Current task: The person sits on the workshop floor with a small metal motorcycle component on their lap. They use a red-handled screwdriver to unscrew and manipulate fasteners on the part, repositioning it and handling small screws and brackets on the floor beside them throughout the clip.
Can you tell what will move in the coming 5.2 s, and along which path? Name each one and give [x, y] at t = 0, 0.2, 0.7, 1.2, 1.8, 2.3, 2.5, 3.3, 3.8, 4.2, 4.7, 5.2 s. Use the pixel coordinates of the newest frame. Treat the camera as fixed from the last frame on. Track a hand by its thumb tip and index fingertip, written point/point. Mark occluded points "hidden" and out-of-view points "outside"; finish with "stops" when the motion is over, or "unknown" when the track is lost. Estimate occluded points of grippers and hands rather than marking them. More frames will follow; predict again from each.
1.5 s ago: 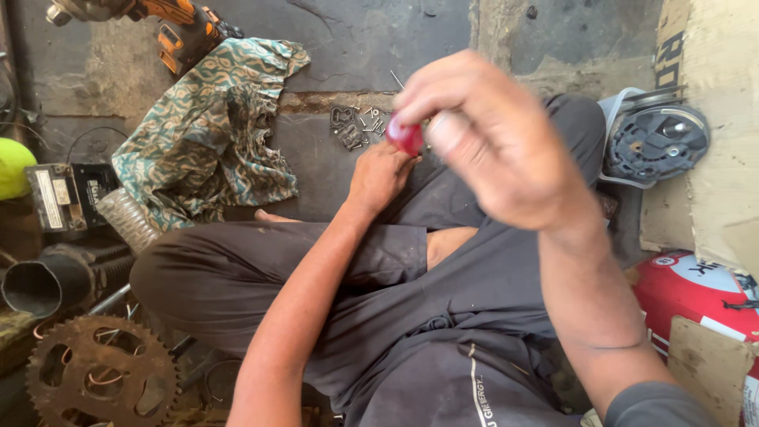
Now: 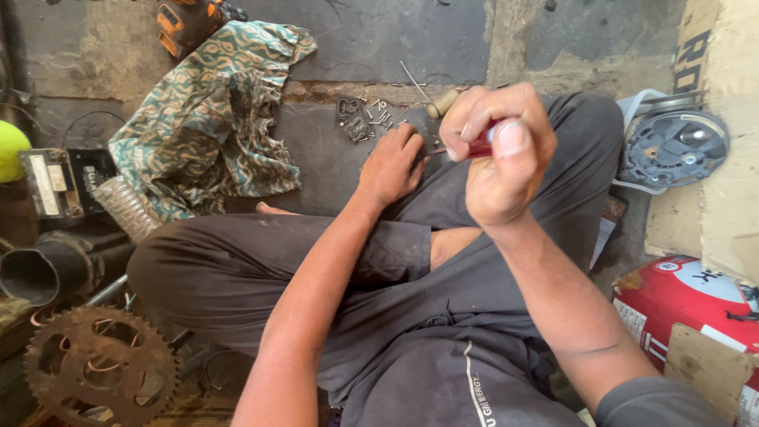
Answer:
red-handled screwdriver: [472, 146] [493, 133] [499, 144] [499, 124] [466, 135] [482, 122] [501, 119] [494, 121] [506, 124] [503, 124] [504, 133] [497, 137]
right hand: [512, 126]/[480, 130] [545, 110]/[504, 114] [527, 118]/[488, 148] [540, 74]/[491, 114] [528, 94]/[490, 109] [524, 103]/[497, 98] [544, 83]/[497, 110] [538, 106]/[497, 101] [558, 90]/[494, 129] [553, 82]/[487, 120] [555, 92]/[491, 133] [543, 101]/[477, 140]

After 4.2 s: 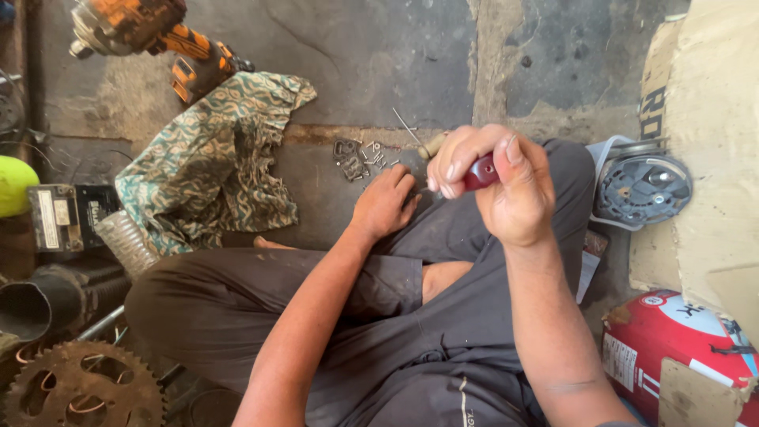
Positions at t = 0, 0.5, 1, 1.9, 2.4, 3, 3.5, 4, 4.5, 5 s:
red-handled screwdriver: [474, 176] [478, 183] [470, 187] [457, 180] [456, 190] [484, 190] [485, 187] [473, 205] [473, 199] [484, 191]
left hand: [419, 199]/[412, 186] [418, 201]/[411, 187] [419, 201]/[412, 188] [422, 200]/[414, 188] [421, 201]/[413, 189] [421, 205]/[413, 191] [420, 207]/[416, 192] [412, 213]/[408, 178] stops
right hand: [514, 142]/[461, 172] [519, 149]/[466, 182] [506, 157]/[454, 189] [500, 167]/[469, 163] [501, 180]/[467, 171] [529, 149]/[466, 187] [531, 141]/[471, 169] [554, 188]/[469, 174] [510, 165]/[473, 162] [504, 142]/[479, 145]

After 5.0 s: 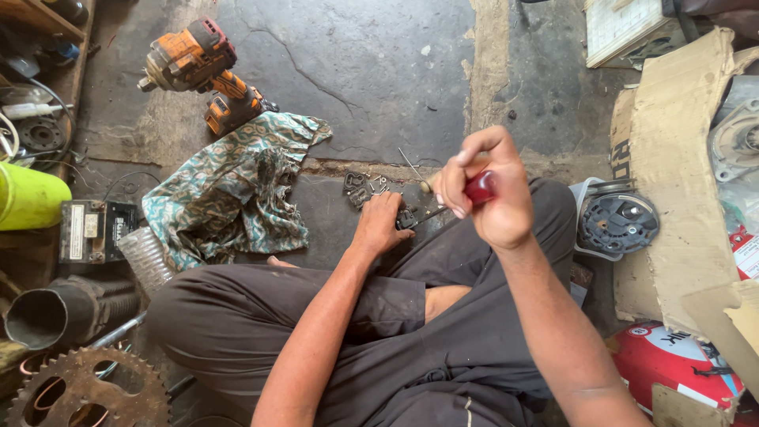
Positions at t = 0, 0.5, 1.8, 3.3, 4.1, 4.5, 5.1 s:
red-handled screwdriver: [472, 192] [449, 201] [461, 192] [466, 201] [469, 187] [476, 185] [464, 188]
left hand: [412, 236]/[401, 206] [411, 236]/[400, 207] [413, 235]/[419, 214] stops
right hand: [485, 155]/[467, 158] [454, 210]/[455, 188] [461, 194]/[489, 172] [478, 212]/[475, 196] [471, 183]/[496, 163] [474, 201]/[457, 154] [438, 201]/[448, 193]

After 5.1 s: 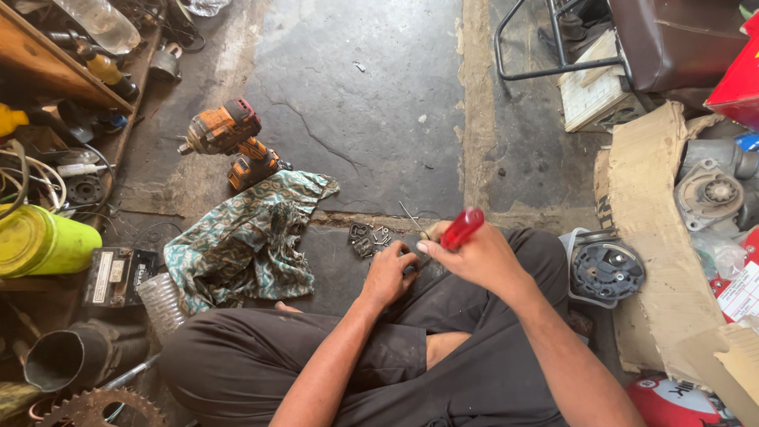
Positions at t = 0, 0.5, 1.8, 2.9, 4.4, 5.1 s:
red-handled screwdriver: [451, 238] [448, 237] [480, 233] [470, 234] [459, 236] [456, 236]
left hand: [417, 277]/[416, 265] [417, 277]/[416, 263] [420, 270]/[416, 263] [430, 270]/[413, 263] [395, 263]/[403, 254] [394, 264]/[402, 255]
right hand: [427, 250]/[437, 243] [428, 260]/[435, 251] [465, 228]/[462, 238] [458, 228]/[457, 240] [440, 231]/[438, 245] [436, 231]/[435, 244]

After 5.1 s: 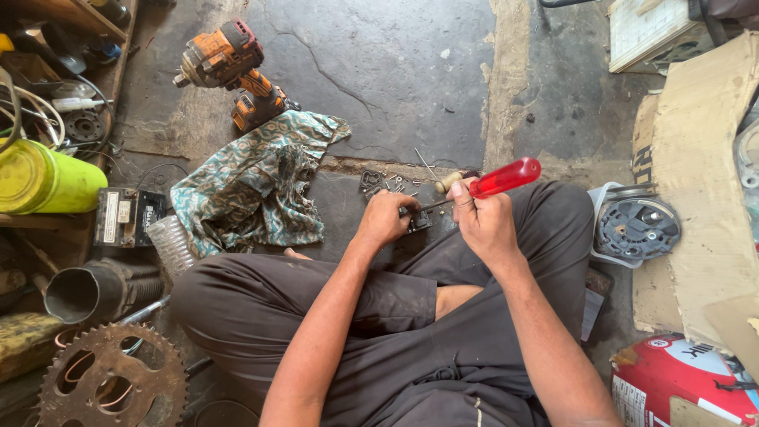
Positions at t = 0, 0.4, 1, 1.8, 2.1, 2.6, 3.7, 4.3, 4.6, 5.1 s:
red-handled screwdriver: [477, 190] [474, 190] [471, 171] [472, 179] [470, 173] [482, 166] [478, 173] [466, 165] [474, 169] [466, 171]
left hand: [408, 216]/[417, 208] [407, 216]/[417, 206] [429, 209]/[418, 212] [430, 230]/[421, 204] [431, 230]/[421, 202] [431, 228]/[420, 200] [434, 230]/[425, 201] stops
right hand: [456, 183]/[453, 197] [453, 184]/[451, 198] [486, 165]/[484, 132] [469, 147]/[467, 186] [490, 146]/[492, 137] [507, 137]/[497, 142] [483, 145]/[468, 185] [480, 139]/[464, 142] [478, 135]/[465, 162] [475, 139]/[452, 174]

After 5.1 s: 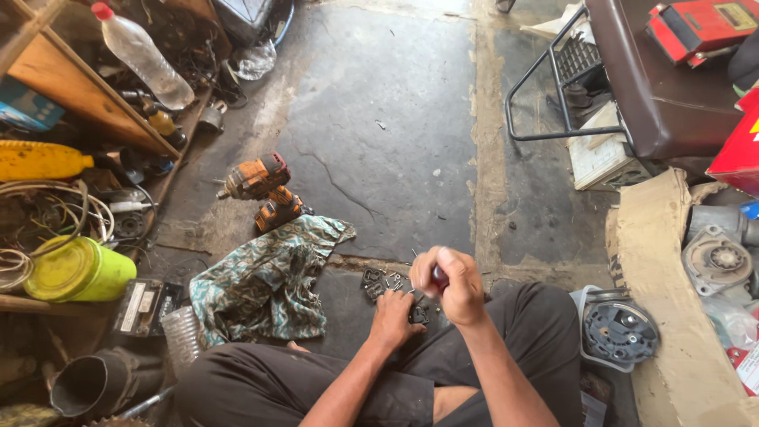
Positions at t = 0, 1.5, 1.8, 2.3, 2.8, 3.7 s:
red-handled screwdriver: [438, 278] [446, 269] [435, 274] [440, 277] [449, 277] [457, 279]
right hand: [443, 251]/[426, 279] [462, 241]/[440, 260] [461, 251]/[434, 269] [467, 251]/[438, 262] [472, 254]/[440, 272] [474, 246]/[449, 276]

